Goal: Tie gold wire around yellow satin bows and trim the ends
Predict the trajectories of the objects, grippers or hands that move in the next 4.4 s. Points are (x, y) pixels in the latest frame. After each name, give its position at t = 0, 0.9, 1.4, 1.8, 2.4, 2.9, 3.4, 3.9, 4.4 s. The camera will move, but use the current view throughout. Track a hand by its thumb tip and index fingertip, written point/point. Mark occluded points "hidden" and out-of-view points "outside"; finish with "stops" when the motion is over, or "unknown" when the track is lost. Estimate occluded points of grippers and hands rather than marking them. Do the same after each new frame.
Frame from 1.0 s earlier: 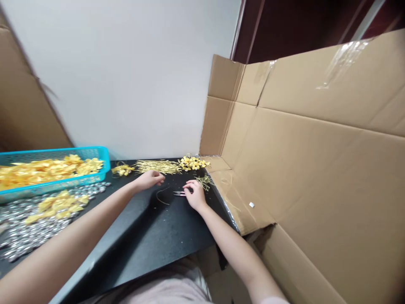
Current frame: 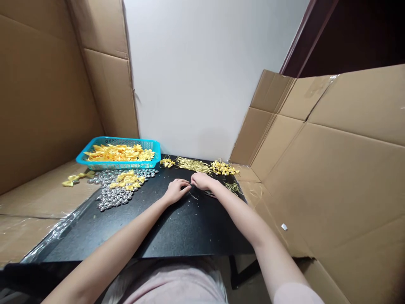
thin gold wire: (192, 195) (184, 184) (179, 192) (182, 190) (186, 185) (187, 185) (184, 185) (185, 183) (187, 183)
left hand: (192, 187)/(190, 187) (175, 176)/(176, 180) (173, 175)/(176, 180) (182, 184)/(184, 186) (186, 184)/(184, 190) (188, 186)/(187, 189) stops
right hand: (187, 184)/(187, 180) (186, 187)/(189, 185) (182, 194)/(182, 191) (183, 188)/(181, 189) (191, 182)/(189, 186) (188, 185)/(187, 188) (184, 186)/(185, 185) (183, 184)/(187, 185) (184, 185)/(189, 183)

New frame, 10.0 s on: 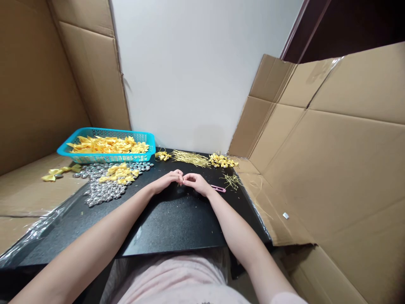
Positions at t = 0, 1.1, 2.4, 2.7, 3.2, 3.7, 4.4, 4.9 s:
right hand: (181, 183)/(183, 183) (182, 182)/(182, 178) (183, 177)/(181, 175) (183, 177)/(181, 173) (184, 172)/(185, 176) (184, 174)/(185, 176) (185, 177)/(185, 176) (183, 179)/(184, 179)

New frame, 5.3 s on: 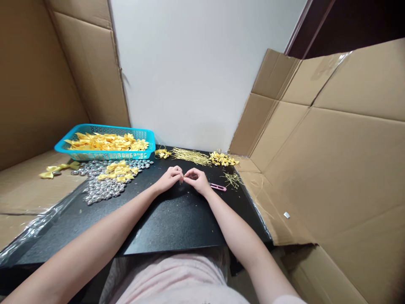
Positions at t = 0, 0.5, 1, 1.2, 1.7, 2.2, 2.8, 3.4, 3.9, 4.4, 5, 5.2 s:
left hand: (183, 176)/(181, 184) (183, 176)/(180, 184) (182, 175)/(179, 182) (181, 175)/(178, 183) (185, 173)/(182, 177) (183, 170)/(183, 179) (189, 179)/(188, 181) (187, 179)/(185, 181) (188, 177)/(185, 179) (188, 173)/(186, 176) (186, 173)/(184, 175) (185, 170)/(183, 173)
right hand: (183, 179)/(185, 178) (182, 178)/(186, 179) (185, 176)/(189, 176) (187, 175)/(190, 175) (190, 171)/(194, 172) (190, 172)/(192, 172) (189, 173)/(191, 172) (185, 178)/(186, 178) (189, 172)/(190, 168) (183, 176)/(189, 170) (187, 174)/(191, 169) (189, 172)/(192, 168)

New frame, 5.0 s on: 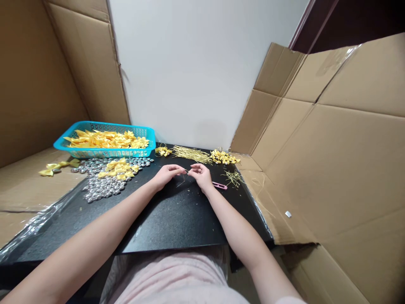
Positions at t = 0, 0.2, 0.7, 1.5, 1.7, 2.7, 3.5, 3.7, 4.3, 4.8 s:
left hand: (186, 171)/(184, 173) (186, 168)/(183, 172) (183, 164)/(183, 170) (189, 175)/(186, 178) (188, 173)/(186, 177) (187, 169)/(183, 173) (185, 164)/(179, 172) (181, 163)/(184, 163) stops
right hand: (187, 172)/(192, 167) (189, 170)/(193, 166) (189, 171)/(191, 169) (187, 168)/(192, 177) (188, 168)/(196, 177) stops

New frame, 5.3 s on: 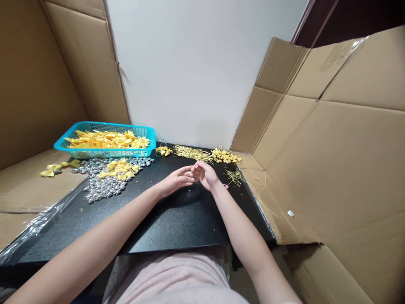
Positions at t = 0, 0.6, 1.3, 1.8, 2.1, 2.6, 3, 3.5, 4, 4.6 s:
thin gold wire: (193, 173) (195, 177) (196, 172) (185, 193) (181, 206) (185, 212) (183, 214) (174, 211) (183, 208) (182, 202)
left hand: (193, 179)/(196, 168) (198, 188)/(198, 190) (190, 183)/(190, 188) (177, 201)/(174, 207) (167, 220)/(170, 225) (169, 225)/(176, 226) (166, 223)/(169, 226) (173, 216)/(166, 223) (165, 220)/(172, 220) (165, 203)/(161, 210)
right hand: (195, 160)/(198, 167) (202, 156)/(204, 163) (202, 163)/(204, 168) (194, 192)/(194, 191) (194, 198)/(196, 200) (199, 197)/(203, 205) (207, 190)/(210, 201) (174, 217)/(174, 225) (199, 202)/(199, 208) (200, 205)/(200, 207)

